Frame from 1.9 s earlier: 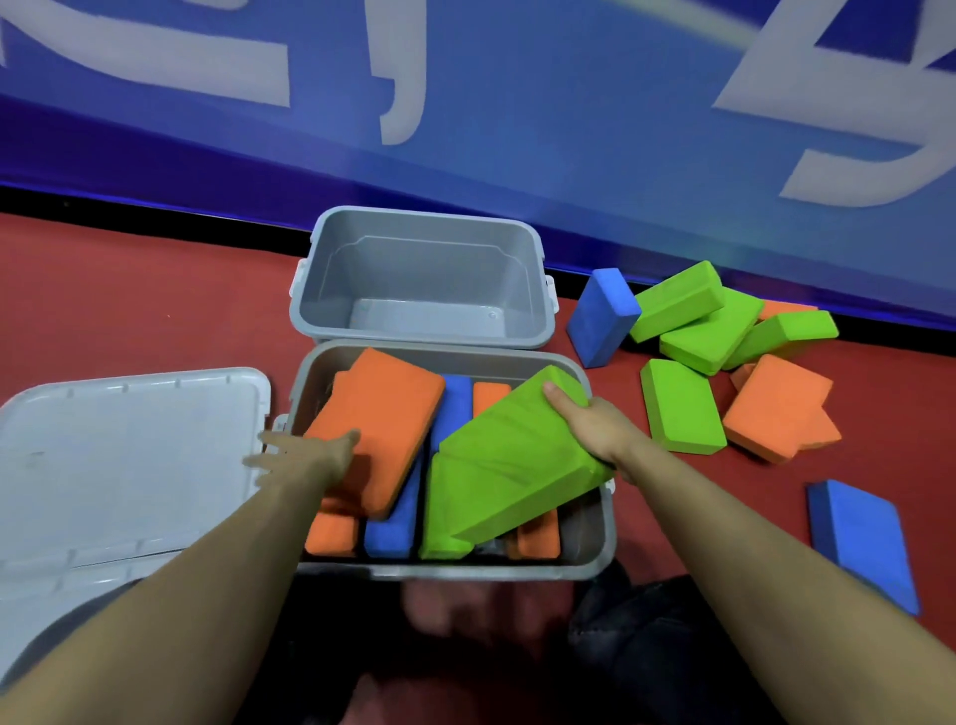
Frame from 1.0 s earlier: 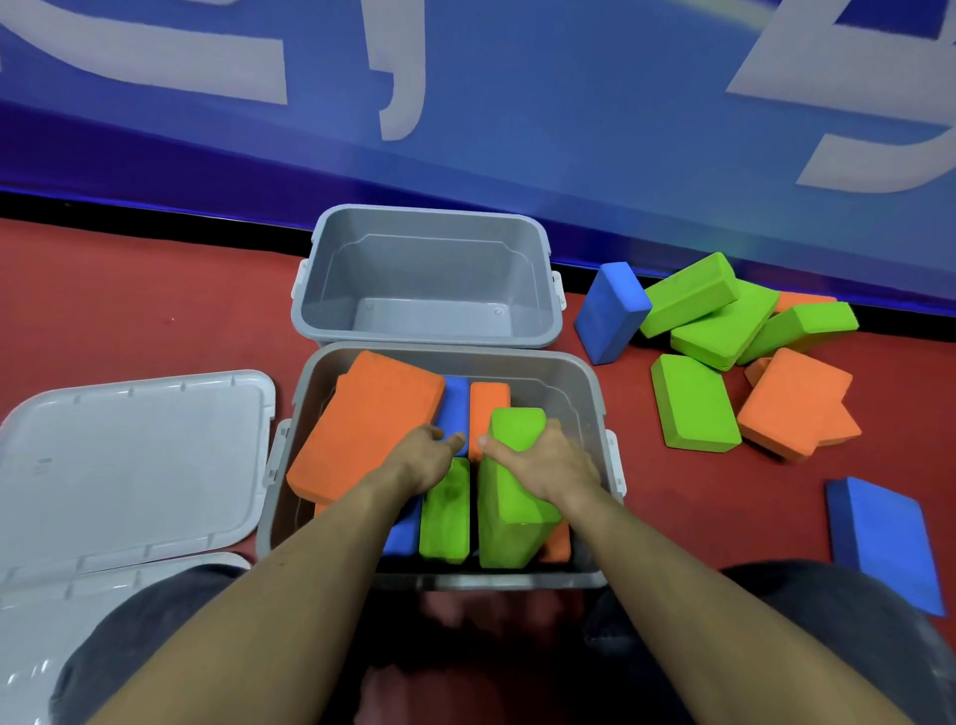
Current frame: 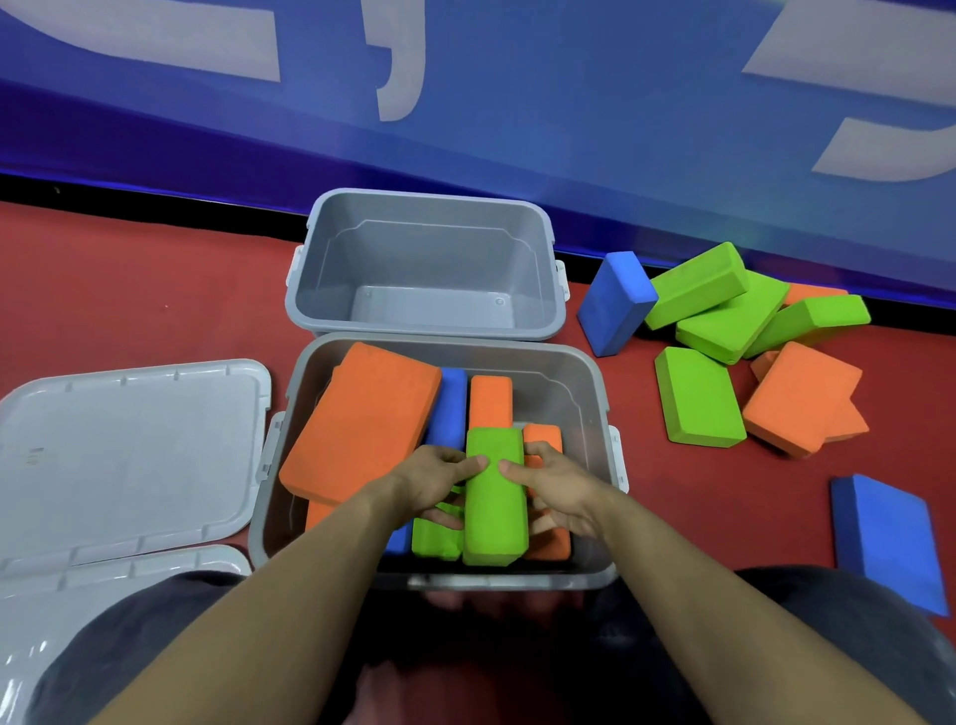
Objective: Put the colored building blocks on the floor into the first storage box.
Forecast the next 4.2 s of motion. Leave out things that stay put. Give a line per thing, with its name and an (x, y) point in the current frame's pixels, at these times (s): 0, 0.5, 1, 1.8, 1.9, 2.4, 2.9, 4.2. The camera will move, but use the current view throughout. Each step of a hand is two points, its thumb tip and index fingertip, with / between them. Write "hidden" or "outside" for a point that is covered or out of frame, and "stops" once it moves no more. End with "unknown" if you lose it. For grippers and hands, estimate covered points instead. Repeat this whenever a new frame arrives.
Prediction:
green foam block: (494, 495) (488, 509) (489, 507) (491, 515) stops
orange foam block: (547, 490) (547, 490) (547, 490) (541, 490) (540, 490) (539, 469) (555, 438) (529, 414)
left hand: (487, 458)/(481, 472) (487, 479)/(465, 476) (486, 476)/(458, 479) (481, 471)/(476, 430) (480, 472)/(477, 431) (481, 474)/(482, 433) (561, 454)/(538, 435) (526, 416)/(483, 398)
right hand: (494, 466)/(506, 456) (489, 484)/(520, 448) (494, 481)/(512, 436) (529, 458)/(544, 449) (522, 488)/(559, 463) (525, 478)/(579, 465) (567, 404)/(574, 437) (526, 399)/(530, 416)

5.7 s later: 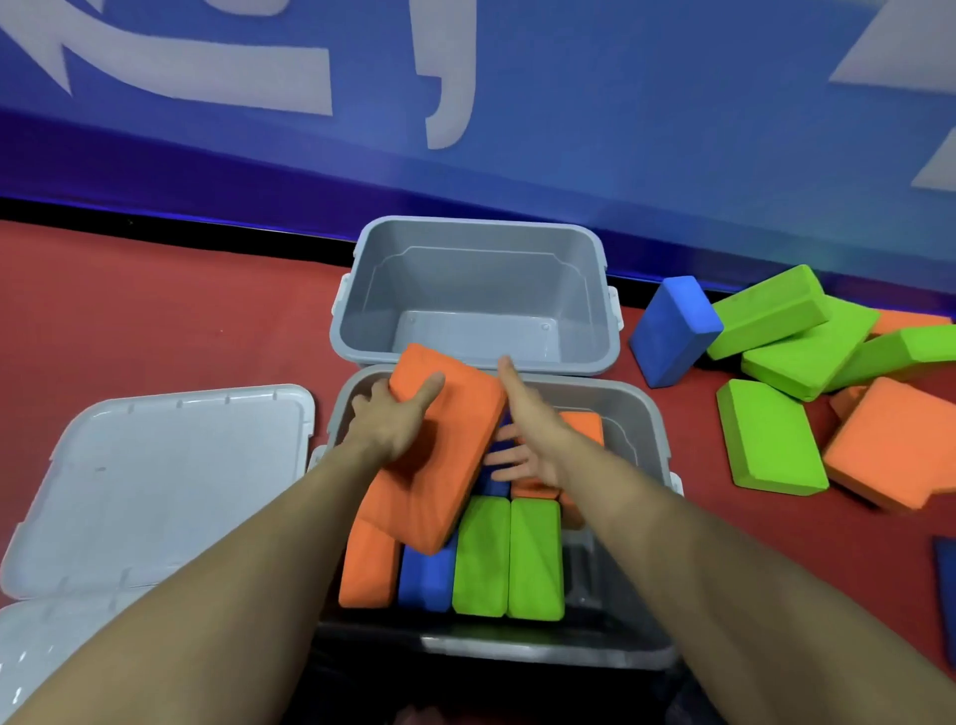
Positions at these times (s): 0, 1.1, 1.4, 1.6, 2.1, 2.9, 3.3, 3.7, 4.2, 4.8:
orange foam block: (435, 445) (686, 550) (681, 564) (686, 571) (640, 569) (605, 555) (607, 552) (592, 556) stops
left hand: (441, 367)/(386, 380) (688, 455)/(667, 461) (663, 449)/(618, 445) (659, 452)/(650, 482) (605, 501)/(590, 515) (577, 522)/(543, 524) (571, 518)/(541, 524) (424, 481)/(383, 446) (453, 504)/(428, 451) (419, 446)/(381, 428)
right hand: (497, 353)/(492, 401) (675, 482)/(661, 455) (656, 502)/(651, 468) (660, 498)/(653, 476) (611, 529)/(619, 503) (577, 541)/(599, 486) (575, 537)/(600, 484) (550, 514)/(594, 458) (554, 524)/(574, 469) (523, 520)/(545, 465)

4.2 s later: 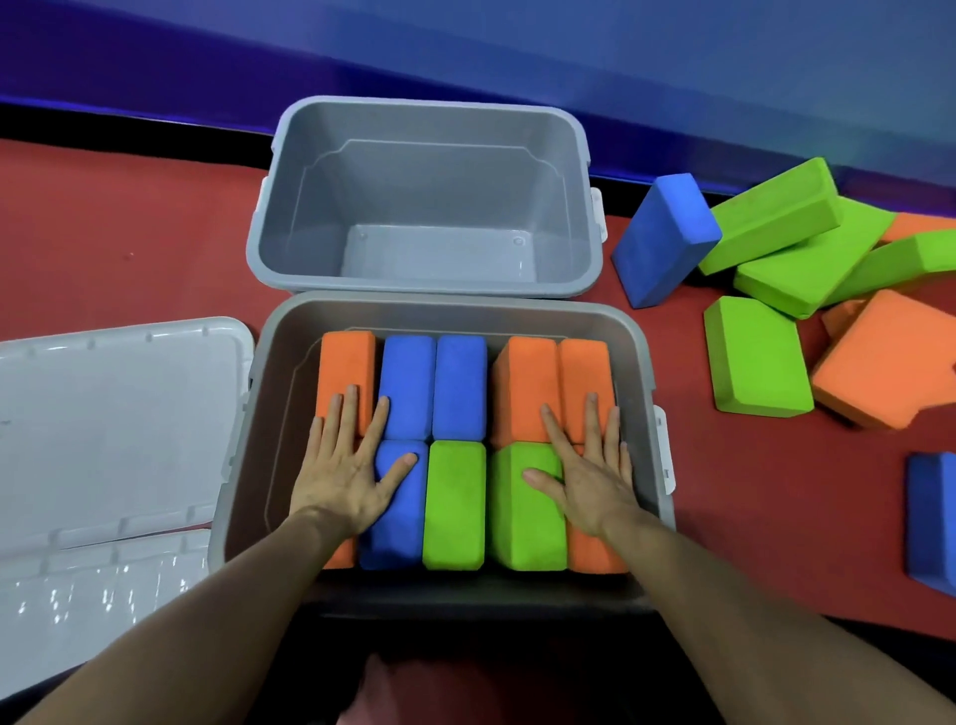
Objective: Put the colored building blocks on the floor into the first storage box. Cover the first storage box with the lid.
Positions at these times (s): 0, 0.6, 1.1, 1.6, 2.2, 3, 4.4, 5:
light grey box lid: (82, 598) (82, 598) (82, 598) (82, 598) (82, 598) (29, 722) outside (265, 247)
left hand: (407, 454)/(376, 394) (367, 388)/(323, 367) (371, 391)/(332, 359) (338, 352)/(307, 302) outside outside outside (168, 119)/(328, 276)
right hand: (524, 470)/(547, 408) (489, 468)/(514, 405) (490, 466)/(519, 404) (428, 428)/(445, 365) (48, 517)/(38, 443) (26, 669)/outside outside (273, 125)/(299, 145)

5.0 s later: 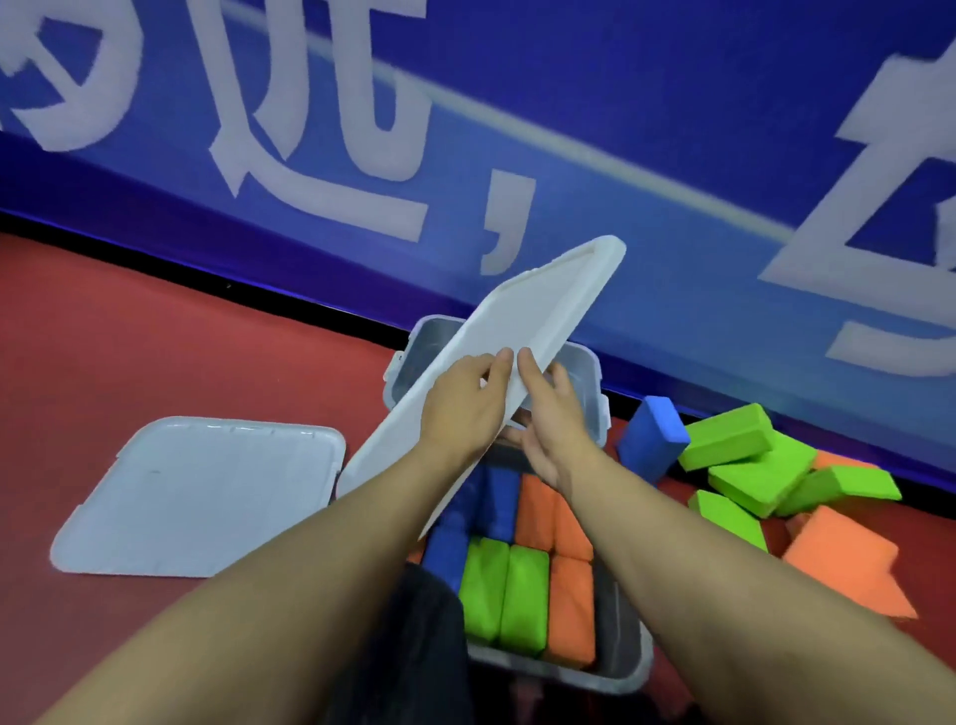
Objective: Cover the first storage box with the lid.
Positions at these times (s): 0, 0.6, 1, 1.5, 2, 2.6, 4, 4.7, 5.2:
light grey box lid: (481, 381) (585, 425) (532, 474) (495, 547) (491, 558) (488, 553) (488, 561) stops
left hand: (505, 349)/(514, 391) (468, 451)/(408, 487) (437, 481)/(407, 486) (392, 540)/(355, 513) (381, 574)/(333, 540) (376, 562)/(337, 528) (370, 509)/(349, 494) (413, 533)/(352, 491) (412, 532)/(351, 490)
right hand: (520, 352)/(512, 355) (639, 466)/(649, 448) (644, 501)/(727, 511) (612, 603)/(679, 600) (586, 623)/(658, 617) (582, 617)/(651, 612) (599, 582)/(668, 584) (589, 577)/(653, 555) (586, 575)/(645, 551)

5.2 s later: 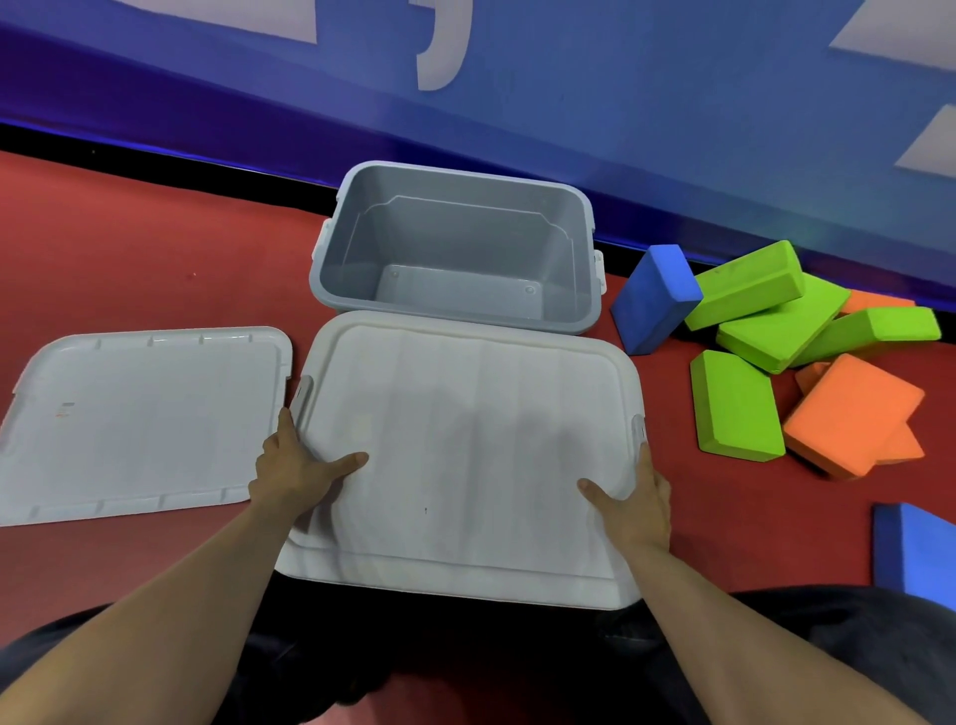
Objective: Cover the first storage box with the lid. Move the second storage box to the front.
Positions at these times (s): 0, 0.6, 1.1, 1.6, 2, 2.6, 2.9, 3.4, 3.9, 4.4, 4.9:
blue-grey storage box: (459, 247) (459, 247) (459, 247) (459, 247) (459, 247) (458, 236) (450, 221) (431, 117) (294, 187) (237, 164) (238, 151)
left hand: (365, 456)/(283, 413) (365, 456)/(282, 414) (357, 461)/(259, 444) (350, 441)/(263, 438) (359, 296)/(293, 296) (343, 278)/(317, 282) (320, 219)/(297, 232) (291, 177)/(240, 209) (454, 317)/(436, 318) (406, 308)/(407, 306) (392, 311)/(388, 316)
right hand: (578, 479)/(648, 443) (578, 479)/(651, 443) (573, 481)/(648, 446) (576, 449)/(641, 432) (571, 320)/(617, 321) (575, 304)/(600, 312) (582, 277)/(603, 285) (628, 235)/(630, 239) (559, 318)/(562, 325) (611, 509)/(579, 550) (486, 519)/(476, 534)

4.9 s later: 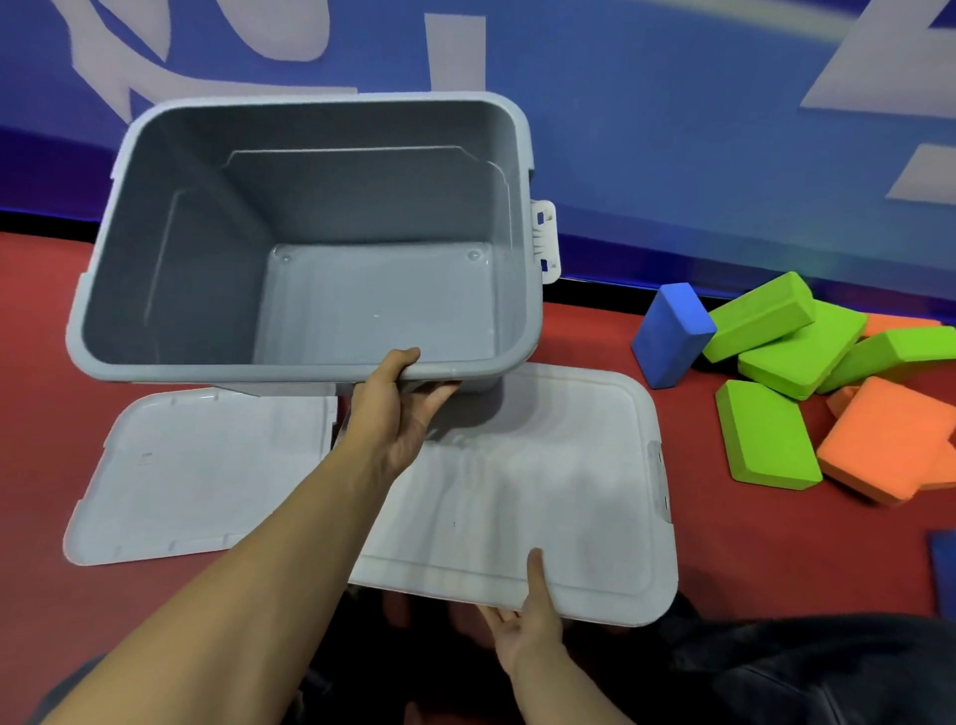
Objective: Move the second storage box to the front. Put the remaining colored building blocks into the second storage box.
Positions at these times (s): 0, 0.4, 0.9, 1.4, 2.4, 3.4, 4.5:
grey storage box: (515, 511) (513, 412) (524, 360) (515, 346) (496, 320) stops
blue-grey storage box: (314, 242) (270, 183) (271, 202) (399, 308) (513, 488) (497, 506) (497, 506)
left hand: (429, 355)/(426, 359) (385, 284)/(387, 286) (395, 292)/(396, 296) (514, 433)/(512, 416) (352, 504)/(268, 522) (528, 441)/(460, 422) (699, 332)/(681, 319)
right hand: (519, 541)/(511, 558) (523, 407)/(511, 424) (534, 332)/(532, 367) (589, 316)/(637, 299) (686, 563)/(683, 533) (746, 468)/(769, 462) (754, 456)/(789, 477)

